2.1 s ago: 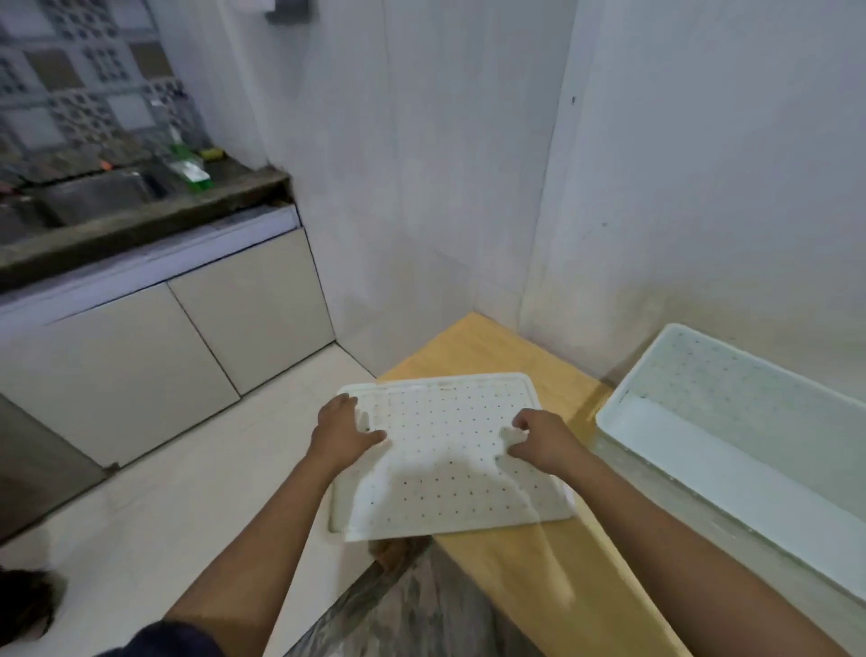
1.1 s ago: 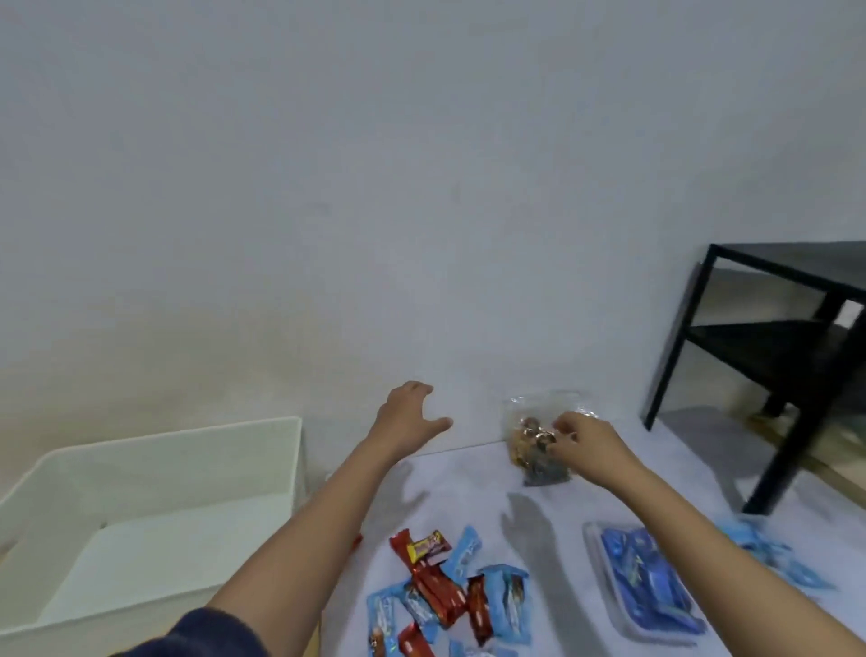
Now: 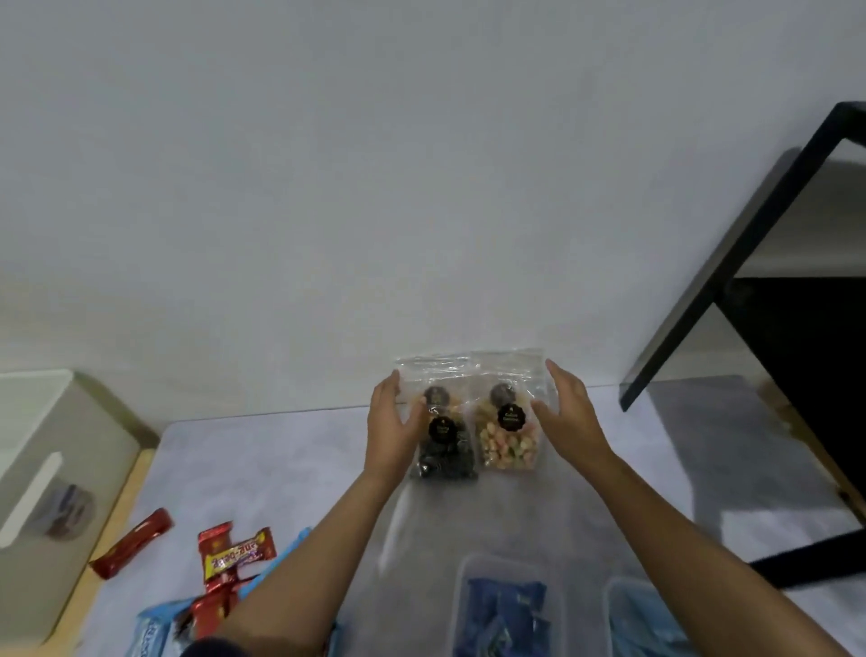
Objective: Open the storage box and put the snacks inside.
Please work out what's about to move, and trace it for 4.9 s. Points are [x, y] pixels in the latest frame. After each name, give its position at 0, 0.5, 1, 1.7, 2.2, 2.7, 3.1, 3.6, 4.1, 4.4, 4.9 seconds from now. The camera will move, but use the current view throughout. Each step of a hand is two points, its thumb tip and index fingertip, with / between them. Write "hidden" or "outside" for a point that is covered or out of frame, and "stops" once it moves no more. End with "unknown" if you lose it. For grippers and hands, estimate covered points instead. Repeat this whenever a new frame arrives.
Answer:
clear bag of dark snacks: [444, 440] [446, 444] [403, 425] outside outside [60, 430] [58, 436] [34, 435] [46, 433] stops
clear bag of pastel snacks: [510, 431] [509, 437] [503, 436] outside outside [7, 464] [22, 471] outside [19, 477] stops
left hand: [428, 396]/[399, 373] [419, 399]/[410, 383] [390, 394]/[385, 370] outside outside outside/[1, 390] outside outside [146, 396]/[153, 379] [345, 396]/[352, 369] [416, 387]/[416, 357]
right hand: [532, 399]/[548, 360] [532, 393]/[529, 385] [521, 402]/[516, 405] outside outside [45, 413]/[27, 422] [55, 414]/[45, 427] [27, 412]/[14, 408] [269, 421]/[260, 412] [468, 423]/[465, 407] [537, 372]/[533, 349]

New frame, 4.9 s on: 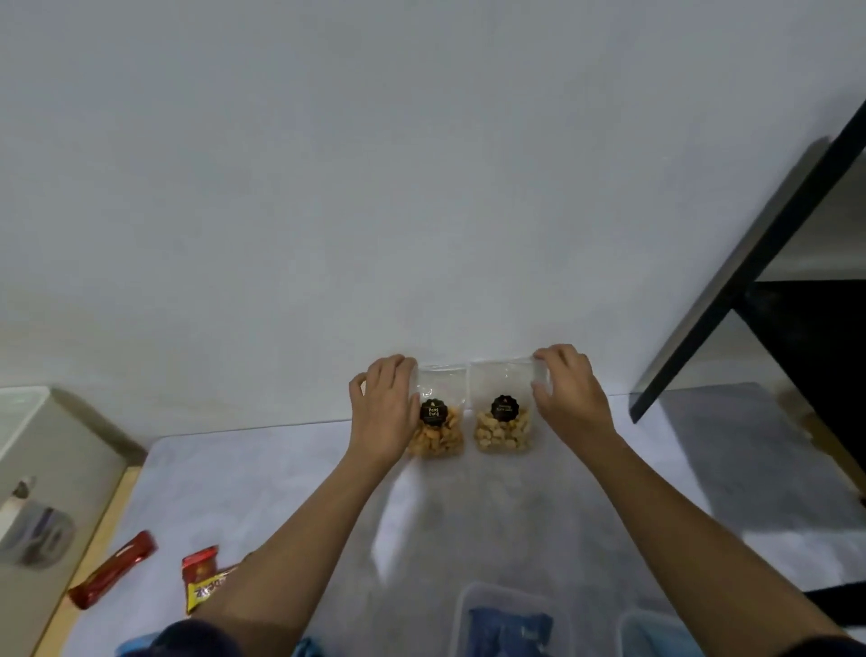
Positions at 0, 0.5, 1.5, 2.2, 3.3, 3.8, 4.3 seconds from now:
clear bag of orange snacks: [436, 420] [434, 426] [297, 443] outside outside stops
clear bag of pale nuts: [503, 415] [503, 416] [421, 447] outside outside outside outside
left hand: [413, 399]/[413, 368] [393, 399]/[406, 381] [256, 386]/[260, 389] outside outside outside [249, 590]/[264, 538]
right hand: [542, 382]/[537, 357] [535, 379]/[537, 380] [421, 384]/[406, 389] outside outside outside [410, 570]/[412, 518]

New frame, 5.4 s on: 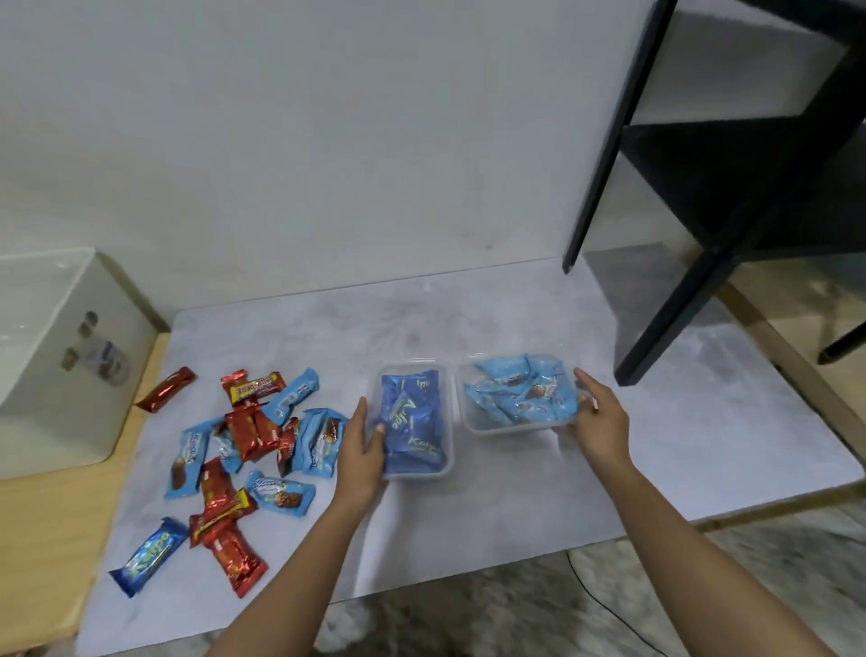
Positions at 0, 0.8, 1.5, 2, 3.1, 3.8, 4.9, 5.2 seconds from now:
clear tub of dark blue packets: [414, 420] [409, 444] [411, 452] [236, 376] [13, 422] [20, 418] outside outside
clear tub of light blue packets: [518, 392] [395, 414] [385, 413] [141, 329] outside outside outside outside
left hand: [383, 427]/[364, 401] [344, 410]/[354, 400] [359, 417]/[347, 376] [120, 343]/[94, 287] outside outside outside outside
right hand: [579, 402]/[580, 372] [435, 370]/[435, 335] [414, 400]/[438, 360] [200, 321]/[219, 242] outside outside outside outside

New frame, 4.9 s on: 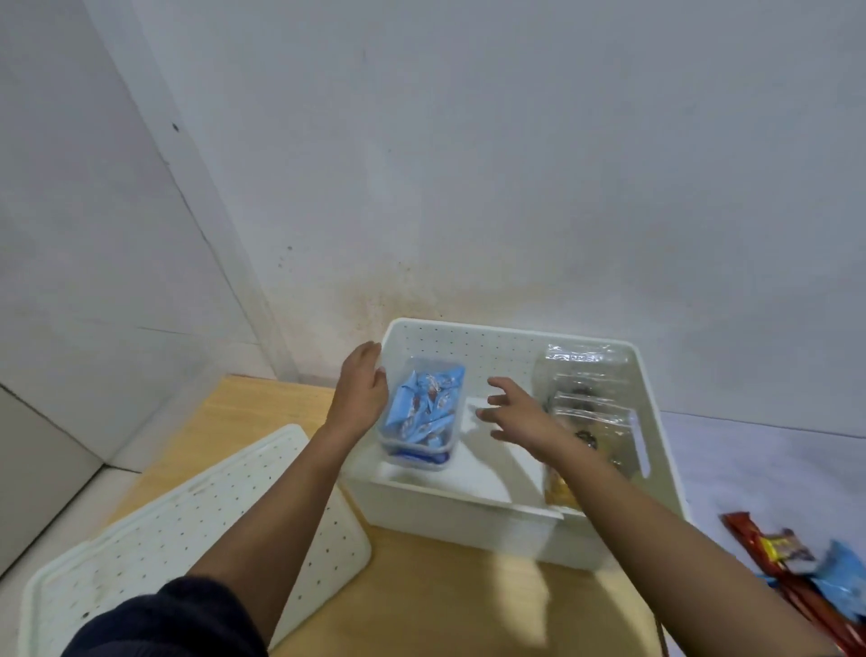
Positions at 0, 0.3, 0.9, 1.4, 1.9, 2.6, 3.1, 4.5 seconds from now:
handful of blue and red snack bars: [739, 624] [739, 624] [739, 624] [729, 602] [701, 541] [683, 547] [714, 516] [483, 474]
handful of light blue and red snack packets: [842, 576] [842, 576] [842, 576] [853, 590] [817, 534] [771, 523] [812, 497] [526, 486]
handful of red and blue wrapped bars: outside outside outside outside [816, 626] [816, 626] [816, 626] hidden
handful of mostly red wrapped bars: [798, 580] [798, 580] [798, 580] [804, 590] [786, 540] stops
left hand: [383, 367]/[382, 344] [551, 346]/[542, 319] outside [787, 630]/[727, 543] [777, 567]/[720, 495] [738, 563]/[707, 520] [791, 524]/[753, 476] [507, 407]/[482, 387]
right hand: [482, 410]/[490, 379] [691, 402]/[691, 370] outside outside/[857, 585] [826, 595]/[807, 507] [823, 538]/[788, 513] outside/[858, 477] [563, 420]/[554, 390]

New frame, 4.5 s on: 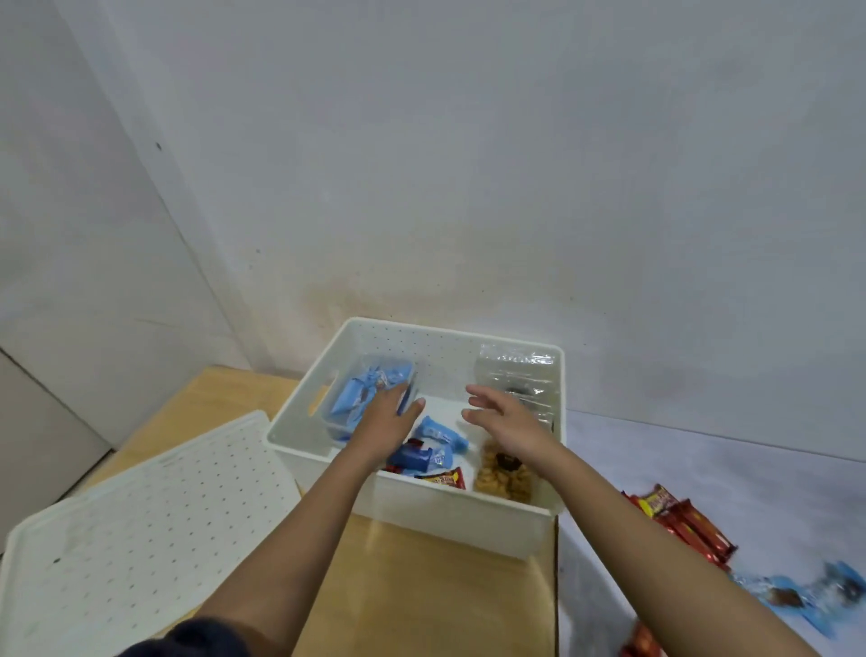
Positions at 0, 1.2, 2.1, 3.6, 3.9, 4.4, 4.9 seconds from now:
handful of red and blue wrapped bars: hidden [666, 585] [630, 493] [612, 480] [611, 480] [605, 477] [601, 477]
handful of mostly red wrapped bars: [687, 528] [687, 528] [682, 503] [687, 488] [691, 490] [675, 494] [671, 496]
red and yellow chocolate bar: hidden [681, 631] [632, 523] stops
left hand: [425, 396]/[411, 379] [734, 644]/[671, 561] [654, 492]/[647, 455] [642, 480]/[622, 451] [642, 480]/[621, 452] [634, 474]/[617, 450] [630, 472]/[616, 456]
right hand: [465, 408]/[467, 382] [776, 613]/[772, 530] [661, 550]/[665, 485] [677, 488]/[684, 460] [693, 480]/[698, 450] [655, 504]/[670, 461] [665, 489]/[671, 478]

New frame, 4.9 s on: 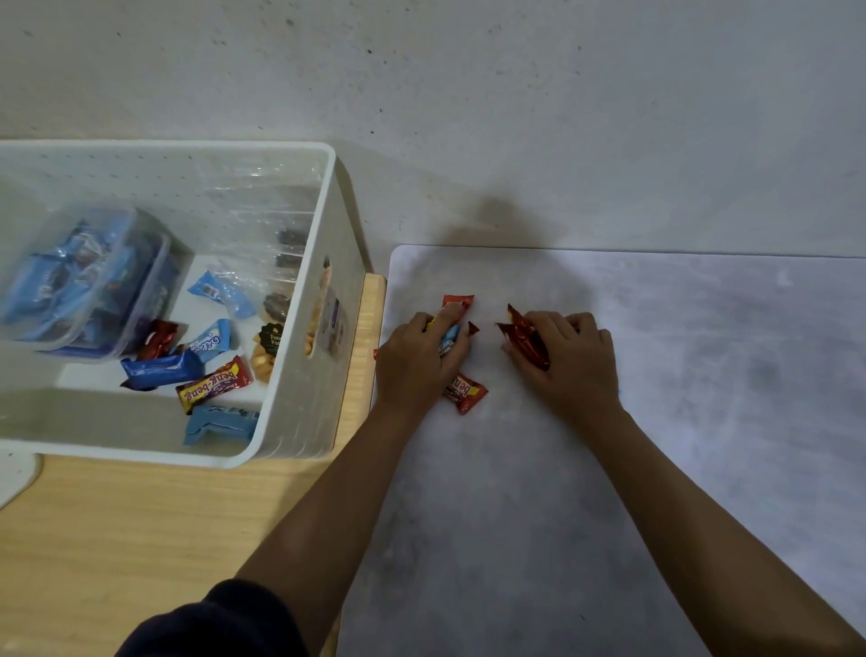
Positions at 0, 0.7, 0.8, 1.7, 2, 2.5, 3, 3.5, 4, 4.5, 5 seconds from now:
handful of red and blue wrapped bars: [449, 329] [455, 331] [458, 330] [381, 184] [127, 193] [103, 257] [171, 319] stops
handful of mostly red wrapped bars: [532, 339] [557, 328] [563, 332] [555, 225] [286, 220] [198, 253] [220, 349] stops
red and yellow chocolate bar: [463, 392] [454, 384] [454, 384] [454, 384] [454, 384] [454, 384] [454, 384] [454, 384] [420, 333] [161, 298] hidden
left hand: [464, 326]/[455, 305] [471, 322]/[463, 304] [474, 323]/[466, 303] [343, 163]/[347, 111] outside outside outside outside outside outside outside
right hand: [507, 343]/[525, 321] [540, 323]/[556, 289] [547, 329]/[564, 295] [540, 240]/[538, 156] [169, 246]/[153, 142] [45, 264]/[77, 248] [121, 267]/[112, 216] [420, 357]/[429, 320] [405, 340]/[400, 317] [149, 316]/[126, 282] [145, 328]/[154, 288]

